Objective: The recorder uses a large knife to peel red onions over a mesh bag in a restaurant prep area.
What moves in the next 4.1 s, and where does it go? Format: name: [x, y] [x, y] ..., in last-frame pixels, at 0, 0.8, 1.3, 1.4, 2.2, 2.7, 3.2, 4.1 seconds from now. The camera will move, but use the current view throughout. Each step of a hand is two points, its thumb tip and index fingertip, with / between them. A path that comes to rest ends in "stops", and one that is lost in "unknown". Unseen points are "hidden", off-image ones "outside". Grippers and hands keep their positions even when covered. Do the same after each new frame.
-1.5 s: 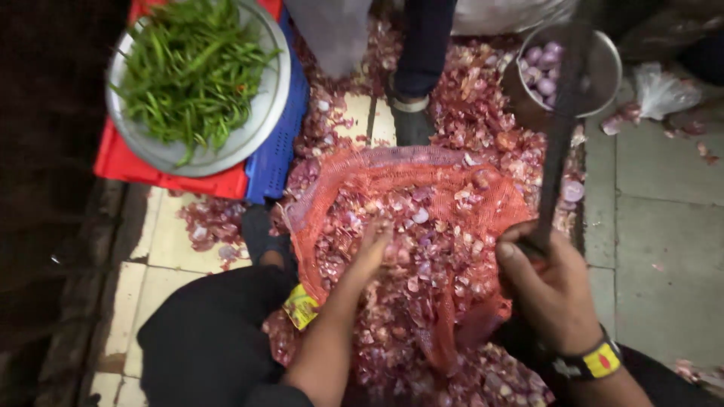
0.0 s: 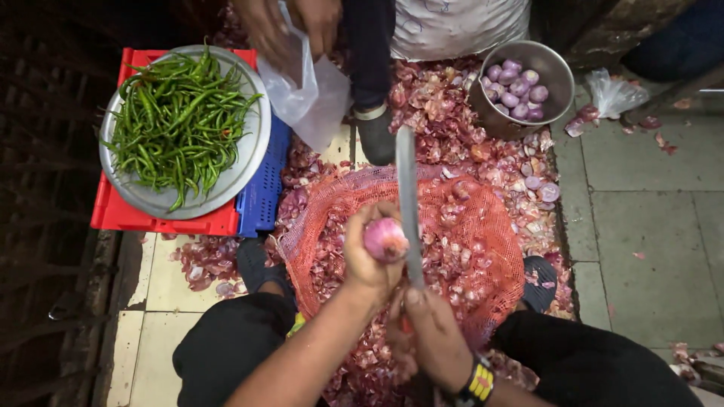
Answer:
large knife: [409, 226] [391, 232] [421, 230] [428, 229] [421, 204] [404, 211] [390, 198] [401, 207]
red onion: [385, 240] [391, 237] [402, 214] [400, 221] [398, 239] [388, 244] [405, 249] [436, 238]
left hand: [366, 204]/[393, 215] [372, 207]/[411, 223] [373, 197]/[396, 193] [381, 203]/[393, 202] [371, 204]/[411, 217] [368, 212]/[406, 216] [394, 213]/[427, 236] [417, 225]/[436, 210]
right hand: [410, 295]/[395, 319] [407, 301]/[398, 335] [412, 333]/[416, 303] [426, 304]/[427, 284] [428, 265]/[411, 291] [413, 278]/[397, 308] [423, 268]/[418, 308] [441, 273]/[447, 283]

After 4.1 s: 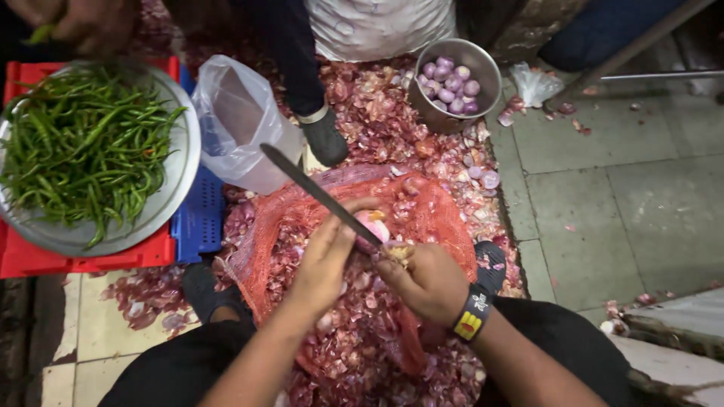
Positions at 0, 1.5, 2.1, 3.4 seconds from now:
large knife: [334, 207] [414, 161] [379, 200] hidden
red onion: [371, 233] [367, 250] [347, 232] [367, 230]
left hand: [350, 223]/[368, 206] [362, 270]/[360, 235] [358, 248]/[342, 220] [377, 248]/[357, 220]
right hand: [380, 268]/[389, 276] [395, 240]/[395, 235] [399, 242]/[405, 217] [403, 231]/[410, 216]

